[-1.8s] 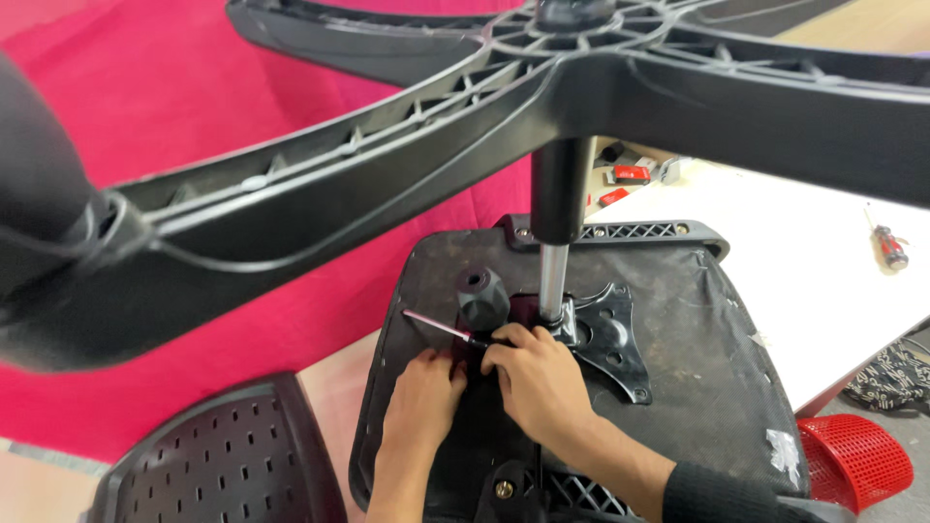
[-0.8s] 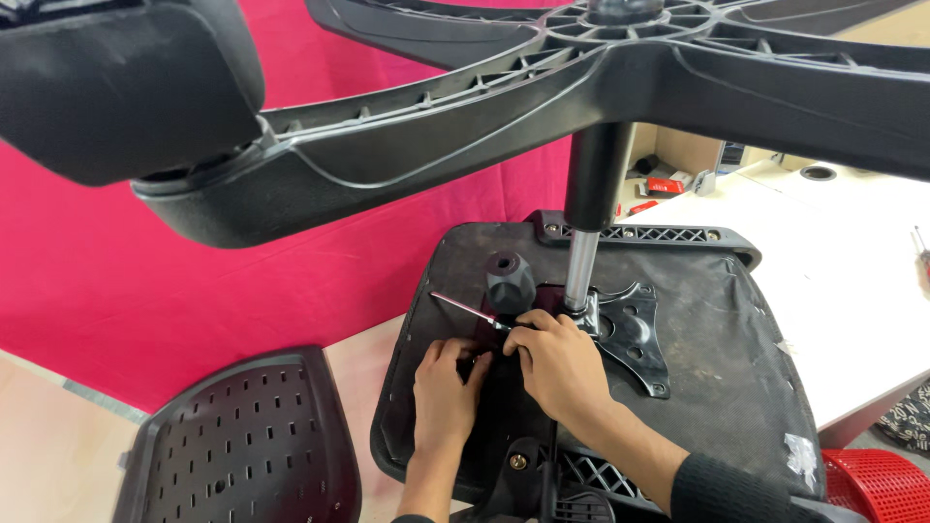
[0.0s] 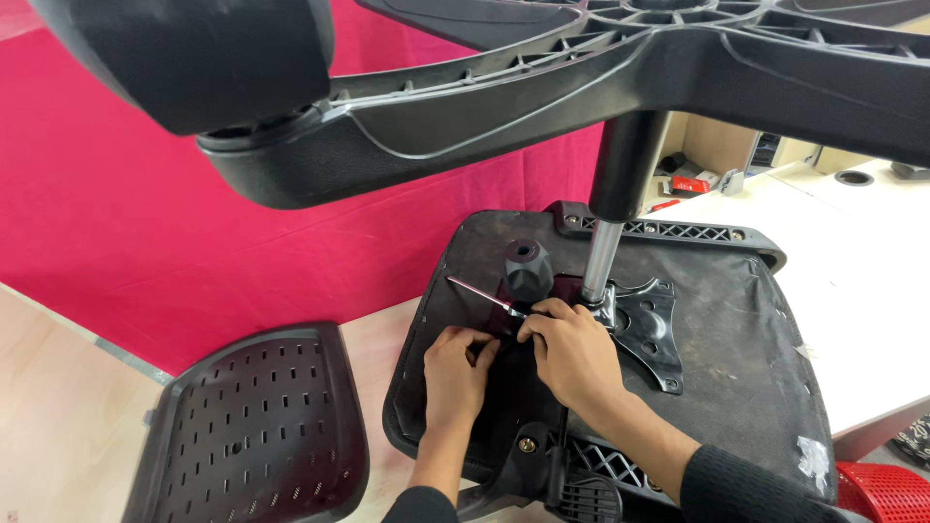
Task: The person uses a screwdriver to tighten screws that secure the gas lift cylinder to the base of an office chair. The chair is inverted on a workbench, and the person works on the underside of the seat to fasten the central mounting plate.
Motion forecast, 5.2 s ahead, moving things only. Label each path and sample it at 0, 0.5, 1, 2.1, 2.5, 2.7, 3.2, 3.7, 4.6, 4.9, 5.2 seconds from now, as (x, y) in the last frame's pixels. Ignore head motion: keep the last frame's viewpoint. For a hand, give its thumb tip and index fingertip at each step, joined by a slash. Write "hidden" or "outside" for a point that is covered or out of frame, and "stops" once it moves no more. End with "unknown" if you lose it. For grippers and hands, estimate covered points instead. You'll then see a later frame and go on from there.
right hand: (537, 340)/(526, 339) (538, 340)/(526, 339) (522, 337)/(512, 329) stops

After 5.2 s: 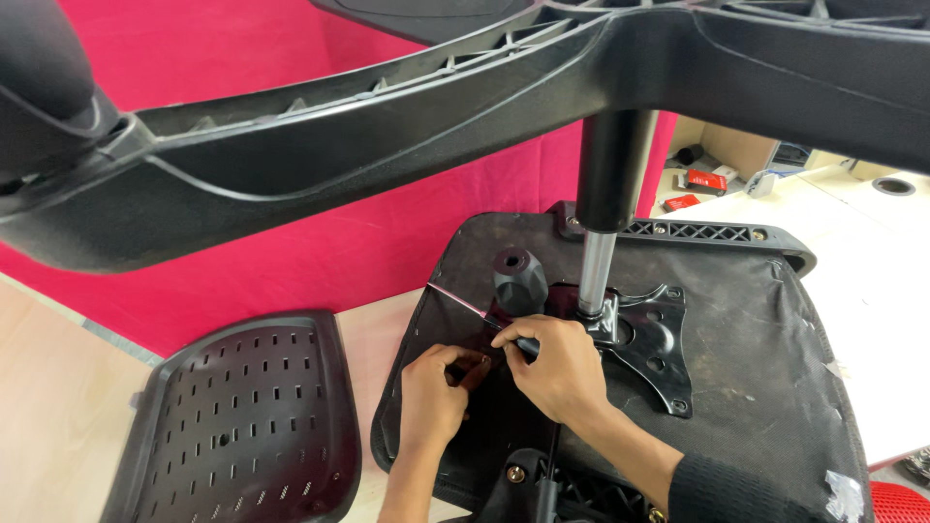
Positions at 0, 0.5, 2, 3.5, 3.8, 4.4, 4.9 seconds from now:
small metal screw: (485, 359) (485, 359) (403, 427) (368, 514) (377, 501) (374, 510) (374, 510)
left hand: (487, 367)/(484, 360) (488, 368)/(482, 359) (403, 434)/(400, 420) (376, 497)/(371, 497) (369, 513)/(363, 505) (465, 406)/(454, 394) (570, 439)/(536, 441)
right hand: (510, 348)/(498, 340) (509, 347)/(497, 339) (506, 342)/(494, 335) (500, 341)/(491, 333) (500, 339)/(491, 331) stops

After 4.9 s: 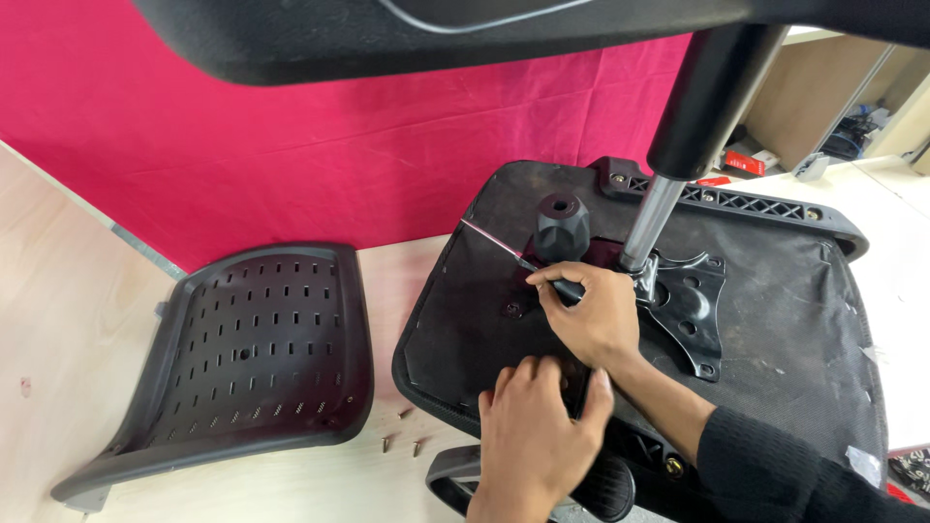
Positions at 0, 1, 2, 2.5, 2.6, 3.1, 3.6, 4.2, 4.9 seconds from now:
black-handled screwdriver: (526, 263) (762, 319) (841, 344) (832, 343) (829, 342) (825, 342) (861, 283) (729, 215) (787, 246)
black office chair with wheeled base: (632, 264) (616, 266) (598, 264) (590, 269) (588, 274) (578, 273) (572, 273) (547, 281) (566, 281)
left hand: (606, 388)/(566, 389) (593, 365)/(583, 385) (595, 362)/(576, 347) (594, 362)/(569, 367) (579, 376)/(535, 367) (658, 451)/(567, 509) (636, 446)/(561, 471) (621, 455)/(550, 486) (579, 459)/(529, 469)
right hand: (542, 284)/(534, 276) (791, 357)/(799, 333) (796, 329)/(772, 347) (782, 327)/(757, 344) (780, 326)/(760, 344) (778, 327)/(759, 349) (828, 287)/(830, 320) (728, 229)/(714, 238) (781, 264)/(767, 287)

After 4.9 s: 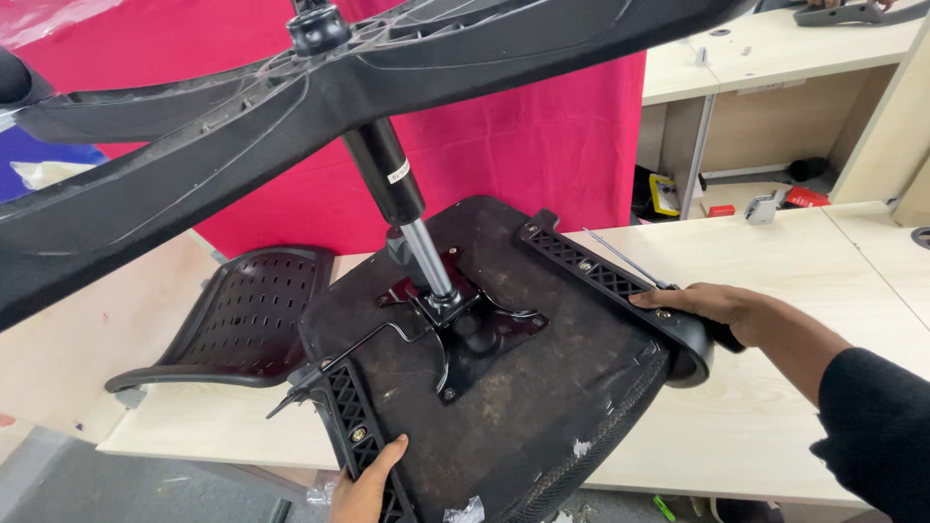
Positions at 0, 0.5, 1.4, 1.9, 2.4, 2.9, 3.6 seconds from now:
black-handled screwdriver: (663, 286) (688, 318) (698, 341) (688, 379) (699, 377) (698, 370) (584, 311)
black office chair with wheeled base: (443, 296) (456, 290) (463, 284) (462, 287) (461, 288) (469, 283) (468, 281)
left hand: (402, 441)/(385, 446) (386, 417)/(378, 421) (386, 412)/(380, 388) (372, 386)/(358, 396) (371, 366)/(341, 358) (492, 296)/(440, 261) (492, 296)/(443, 258)
right hand: (637, 302)/(655, 326) (657, 330)/(673, 362) (660, 347)/(669, 392) (646, 378)/(652, 422) (651, 386)/(670, 431) (650, 366)/(689, 403) (592, 338)/(602, 292)

